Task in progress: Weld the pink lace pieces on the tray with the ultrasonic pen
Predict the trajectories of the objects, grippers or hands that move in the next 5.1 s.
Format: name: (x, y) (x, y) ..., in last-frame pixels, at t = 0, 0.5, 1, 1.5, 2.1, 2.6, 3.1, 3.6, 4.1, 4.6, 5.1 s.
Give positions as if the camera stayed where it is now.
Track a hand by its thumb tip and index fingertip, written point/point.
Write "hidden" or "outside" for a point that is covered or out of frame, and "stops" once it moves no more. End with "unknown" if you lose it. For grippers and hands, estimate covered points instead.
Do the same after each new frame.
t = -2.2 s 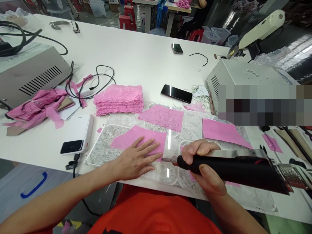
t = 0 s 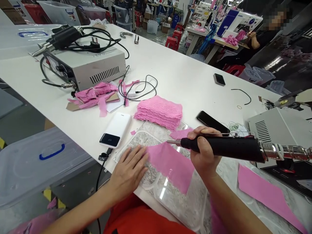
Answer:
black ultrasonic welding pen: (225, 147) (224, 146) (226, 148) (224, 147) (224, 147) (221, 146) (216, 149) (193, 149) (188, 147) (203, 145) (200, 145)
left hand: (144, 165)/(150, 155) (161, 172)/(168, 162) (176, 179)/(178, 164) (176, 179)/(178, 165) (177, 179)/(178, 165) (177, 180)/(178, 166) (169, 180)/(169, 167) (146, 170)/(148, 160) (146, 170)/(147, 160) (150, 172)/(153, 157) (150, 172)/(153, 157)
right hand: (198, 137)/(203, 135) (196, 137)/(201, 134) (200, 138)/(204, 135) (198, 137)/(202, 134) (197, 137)/(202, 134) (195, 138)/(200, 137) (190, 140)/(194, 136) (166, 144)/(170, 139) (162, 143)/(167, 141) (180, 139)/(183, 136) (175, 140)/(180, 138)

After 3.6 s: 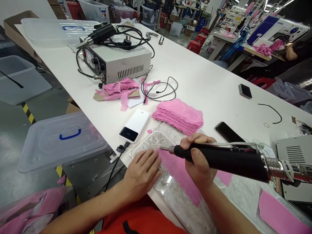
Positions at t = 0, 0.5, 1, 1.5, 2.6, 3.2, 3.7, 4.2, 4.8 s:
black ultrasonic welding pen: (225, 159) (219, 157) (238, 158) (233, 157) (245, 156) outside outside outside outside
left hand: (160, 170)/(163, 160) (160, 170)/(162, 160) (164, 173)/(168, 158) (163, 173)/(169, 158) (163, 171)/(168, 158) (184, 184)/(193, 179) (207, 212)/(211, 197) (207, 212)/(211, 198) (205, 215)/(209, 197)
right hand: (192, 148)/(197, 144) (188, 146)/(194, 145) (207, 147)/(212, 144) (201, 146)/(207, 145) (212, 145)/(218, 144) (275, 174)/(279, 169) (294, 193)/(297, 187) (294, 192)/(296, 187) (288, 189)/(289, 187)

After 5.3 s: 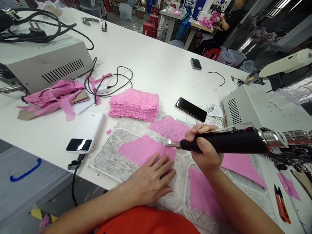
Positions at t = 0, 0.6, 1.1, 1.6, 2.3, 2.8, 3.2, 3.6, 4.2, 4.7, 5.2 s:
black ultrasonic welding pen: (226, 142) (218, 140) (204, 136) (240, 137) outside outside outside outside outside outside (311, 211)
left hand: (174, 191)/(176, 172) (174, 193)/(176, 173) (174, 192)/(175, 173) (173, 187)/(177, 173) (193, 201)/(202, 190) (195, 200)/(205, 192) (192, 202)/(200, 190) (193, 201)/(202, 190) (195, 207)/(202, 192) stops
right hand: (198, 138)/(201, 134) (190, 135)/(194, 132) (179, 133)/(183, 129) (207, 134)/(211, 130) outside outside outside outside (305, 212)/(310, 204) (265, 188)/(271, 183) (265, 187)/(271, 184)

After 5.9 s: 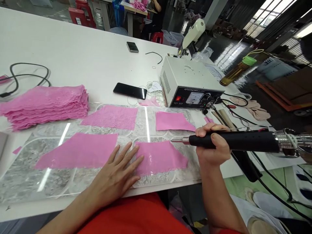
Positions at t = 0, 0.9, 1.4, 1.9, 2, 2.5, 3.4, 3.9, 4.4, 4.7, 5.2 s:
black ultrasonic welding pen: (235, 141) (233, 140) (236, 140) (275, 170) (278, 171) (287, 179) (277, 172) (264, 166) (257, 162) (248, 156) (243, 153)
right hand: (213, 136)/(214, 131) (209, 135)/(212, 131) (214, 135)/(216, 132) (246, 165)/(242, 157) (248, 166)/(244, 158) (254, 169)/(251, 159) (244, 163)/(244, 157) (233, 157)/(235, 150) (229, 154)/(231, 148) (219, 148)/(221, 143) (216, 147)/(219, 143)

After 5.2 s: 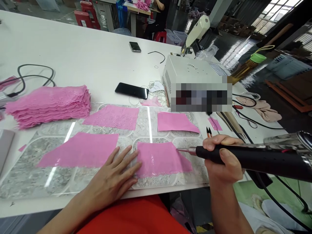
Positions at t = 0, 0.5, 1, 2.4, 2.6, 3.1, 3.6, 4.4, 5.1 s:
black ultrasonic welding pen: (251, 158) (254, 157) (249, 157) (222, 146) (220, 144) (217, 144) (202, 144) (190, 150) (185, 150)
left hand: (132, 175)/(142, 163) (132, 175)/(142, 163) (132, 175)/(142, 163) (134, 177)/(140, 165) (134, 177)/(141, 165) (136, 180)/(140, 165) (135, 180)/(140, 165) (132, 190)/(138, 175) (133, 191)/(139, 175)
right hand: (221, 150)/(224, 145) (223, 151)/(225, 144) (218, 149)/(221, 145) (196, 140)/(199, 135) (194, 140)/(198, 136) (193, 141)/(196, 137) (178, 139)/(181, 134) (166, 148)/(168, 142) (163, 148)/(165, 142)

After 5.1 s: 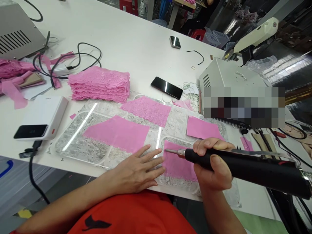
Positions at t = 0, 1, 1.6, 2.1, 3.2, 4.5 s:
black ultrasonic welding pen: (244, 167) (246, 174) (245, 175) outside (260, 211) hidden
pink lace piece: (119, 133) (119, 133) (119, 133) (119, 133) (119, 133) (119, 112)
pink lace piece: (181, 163) (181, 163) (181, 163) (182, 158) (141, 131) (132, 108)
left hand: (158, 183)/(165, 171) (157, 185)/(164, 174) (157, 186)/(165, 175) (178, 183)/(178, 182) (122, 122)/(118, 122) (84, 89)/(85, 95)
right hand: (212, 155)/(216, 150) (217, 165)/(218, 158) (213, 166)/(215, 160) (300, 192)/(305, 189) (190, 186)/(188, 175) (137, 96)/(140, 101)

